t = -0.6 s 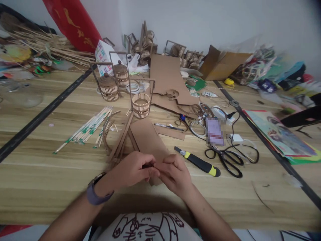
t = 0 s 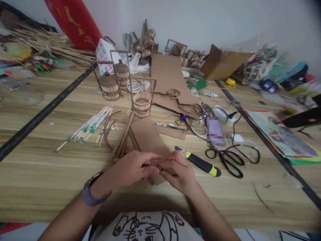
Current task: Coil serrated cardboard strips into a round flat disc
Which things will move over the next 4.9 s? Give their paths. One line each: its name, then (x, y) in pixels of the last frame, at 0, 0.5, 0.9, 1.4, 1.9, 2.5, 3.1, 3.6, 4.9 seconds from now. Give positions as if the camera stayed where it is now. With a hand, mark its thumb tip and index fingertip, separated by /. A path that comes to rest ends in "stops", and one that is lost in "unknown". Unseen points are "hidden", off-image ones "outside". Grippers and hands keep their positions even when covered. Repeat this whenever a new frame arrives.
serrated cardboard strip: (156, 165) (159, 172) (158, 164) (154, 166) (151, 163) (155, 166) (156, 173) (155, 174) (160, 160)
left hand: (160, 169)/(163, 160) (165, 176)/(154, 181) (163, 167)/(151, 173) (158, 167)/(159, 163) (156, 163)/(155, 159) (162, 163)/(157, 165) (162, 167)/(158, 172) (161, 167)/(156, 171) (154, 163)/(163, 156)
right hand: (159, 168)/(157, 166) (156, 174)/(157, 171) (158, 168)/(156, 166) (158, 174)/(155, 168) (159, 163)/(155, 157) (157, 165)/(155, 160) (161, 168)/(155, 162) (160, 168)/(155, 165) (158, 158)/(156, 166)

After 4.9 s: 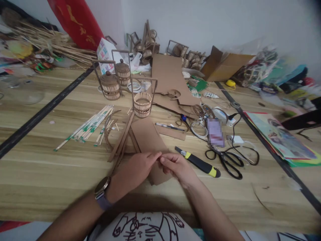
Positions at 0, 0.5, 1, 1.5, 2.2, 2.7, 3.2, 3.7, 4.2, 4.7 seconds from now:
serrated cardboard strip: (160, 161) (144, 180) (145, 175) (147, 173) (148, 173) (148, 173) (147, 172) (148, 172) (150, 167) (151, 170)
left hand: (154, 163)/(162, 156) (156, 164)/(154, 171) (159, 155)/(158, 165) (159, 160)/(157, 170) (159, 164)/(154, 172) (160, 167)/(155, 172) (156, 168)/(153, 168) (160, 168)/(155, 171) (157, 169)/(154, 171) (159, 172)/(156, 171)
right hand: (158, 158)/(156, 166) (159, 159)/(154, 155) (161, 158)/(154, 155) (159, 159)/(153, 160) (153, 165)/(153, 168) (153, 167)/(155, 170) (155, 166)/(148, 161) (155, 166)/(152, 167) (153, 168)/(148, 165) (154, 168)/(153, 168)

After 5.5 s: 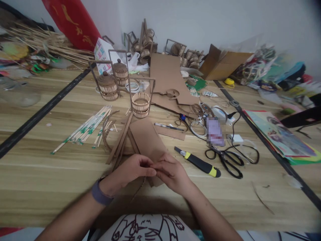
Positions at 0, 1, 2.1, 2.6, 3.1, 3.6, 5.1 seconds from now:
serrated cardboard strip: (150, 169) (152, 169) (156, 168) (160, 177) (159, 176) (153, 171) (152, 169)
left hand: (158, 174)/(154, 173) (158, 173)/(154, 173) (158, 174)/(153, 166) (162, 183)/(155, 181) (163, 181)/(156, 181) (156, 175)/(150, 178) (158, 170)/(151, 174)
right hand: (153, 170)/(149, 169) (153, 170)/(151, 168) (156, 170)/(152, 166) (162, 180)/(159, 180) (156, 178)/(156, 177) (155, 172)/(153, 173) (155, 170)/(151, 168)

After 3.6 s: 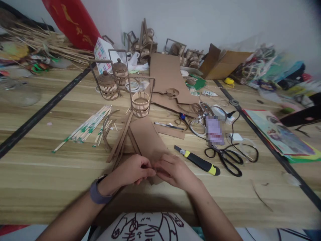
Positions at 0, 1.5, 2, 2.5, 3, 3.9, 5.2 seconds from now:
serrated cardboard strip: (153, 169) (152, 167) (156, 174) (151, 167) (157, 177) (152, 168) (153, 171)
left hand: (156, 173)/(150, 176) (158, 168)/(151, 172) (160, 178)/(155, 178) (158, 169)/(151, 174) (160, 182)/(154, 183) (153, 171)/(146, 175) (160, 176)/(154, 175)
right hand: (155, 171)/(153, 171) (155, 168)/(151, 167) (155, 174)/(152, 172) (153, 169)/(150, 167) (154, 184)/(153, 177) (153, 167)/(152, 167) (154, 173)/(151, 169)

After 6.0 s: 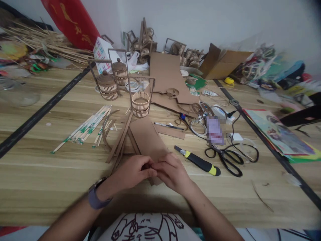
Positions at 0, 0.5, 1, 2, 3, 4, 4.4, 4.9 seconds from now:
serrated cardboard strip: (152, 167) (158, 179) (151, 167) (158, 179) (156, 171) (153, 170) (157, 177) (150, 166)
left hand: (159, 172)/(153, 173) (160, 184)/(157, 188) (157, 171)/(153, 173) (161, 185)/(152, 187) (157, 175)/(154, 176) (156, 174)/(153, 177) (160, 183)/(156, 186) (160, 171)/(153, 174)
right hand: (155, 170)/(151, 168) (155, 188)/(154, 176) (156, 169)/(149, 166) (154, 185)/(152, 178) (158, 170)/(154, 169) (156, 172)/(151, 169) (154, 183)/(153, 175) (156, 169)/(150, 165)

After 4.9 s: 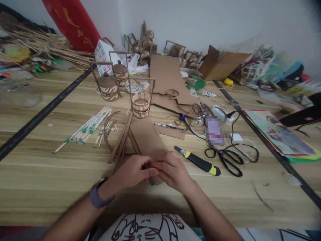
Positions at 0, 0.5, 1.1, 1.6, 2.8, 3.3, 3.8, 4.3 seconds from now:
serrated cardboard strip: (150, 166) (159, 178) (151, 167) (158, 177) (158, 177) (150, 164) (158, 173) (152, 163)
left hand: (160, 171)/(153, 174) (160, 184)/(157, 187) (160, 173)/(154, 175) (160, 180)/(155, 182) (161, 182)/(158, 183) (159, 168)/(152, 171) (159, 173)/(156, 176) (161, 167)/(155, 170)
right hand: (156, 169)/(150, 165) (156, 184)/(155, 175) (157, 170)/(151, 168) (155, 184)/(153, 174) (154, 182)/(153, 175) (155, 168)/(148, 164) (155, 177)/(154, 170) (155, 168)/(150, 163)

